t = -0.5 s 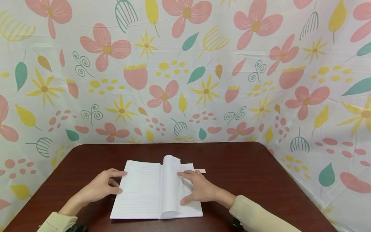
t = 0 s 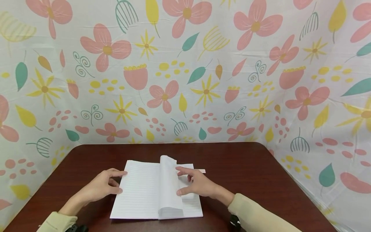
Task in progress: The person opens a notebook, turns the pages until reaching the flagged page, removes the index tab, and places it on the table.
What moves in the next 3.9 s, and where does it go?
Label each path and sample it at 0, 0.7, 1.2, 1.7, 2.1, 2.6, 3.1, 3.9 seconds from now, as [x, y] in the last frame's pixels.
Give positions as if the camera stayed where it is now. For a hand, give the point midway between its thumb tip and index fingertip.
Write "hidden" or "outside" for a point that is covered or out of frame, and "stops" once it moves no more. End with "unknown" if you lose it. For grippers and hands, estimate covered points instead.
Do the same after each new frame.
right hand: [182, 180] [176, 176] [172, 178] [165, 177] [160, 178] [157, 178] [155, 181] [155, 189]

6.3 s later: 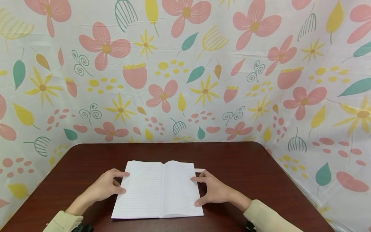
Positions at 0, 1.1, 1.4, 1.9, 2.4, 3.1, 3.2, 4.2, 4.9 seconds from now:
right hand: [198, 191] [184, 188] [180, 183] [178, 180] [175, 178] [168, 177] [166, 178] [159, 182] [157, 179]

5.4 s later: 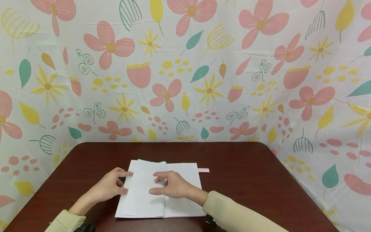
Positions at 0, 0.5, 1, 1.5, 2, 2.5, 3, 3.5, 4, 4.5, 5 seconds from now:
right hand: [157, 183] [158, 185] [162, 183] [186, 183] [203, 189] [204, 190] [204, 190] [203, 190] [199, 189] [193, 187] [185, 185]

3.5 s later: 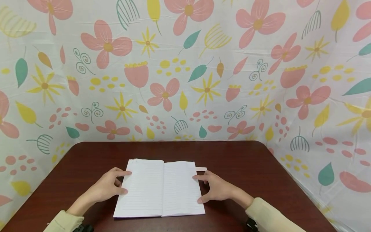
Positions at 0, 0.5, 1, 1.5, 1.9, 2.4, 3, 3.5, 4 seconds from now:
right hand: [201, 189] [197, 188] [191, 186] [183, 184] [177, 178] [174, 177] [169, 178] [165, 179] [161, 178]

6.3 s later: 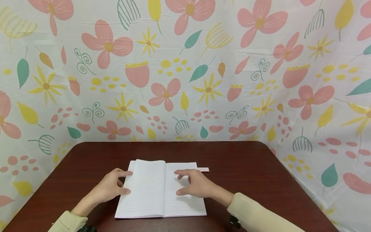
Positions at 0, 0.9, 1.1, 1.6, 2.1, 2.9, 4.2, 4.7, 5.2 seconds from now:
right hand: [181, 183] [203, 186] [203, 187] [202, 188] [202, 189] [198, 188] [187, 187] [180, 184] [177, 179]

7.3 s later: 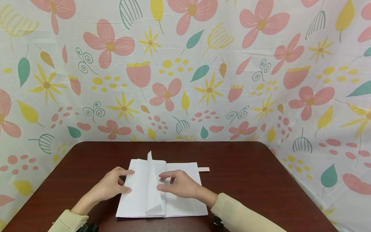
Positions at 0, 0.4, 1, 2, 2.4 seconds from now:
right hand: [164, 182] [164, 184] [164, 186] [200, 187] [205, 190]

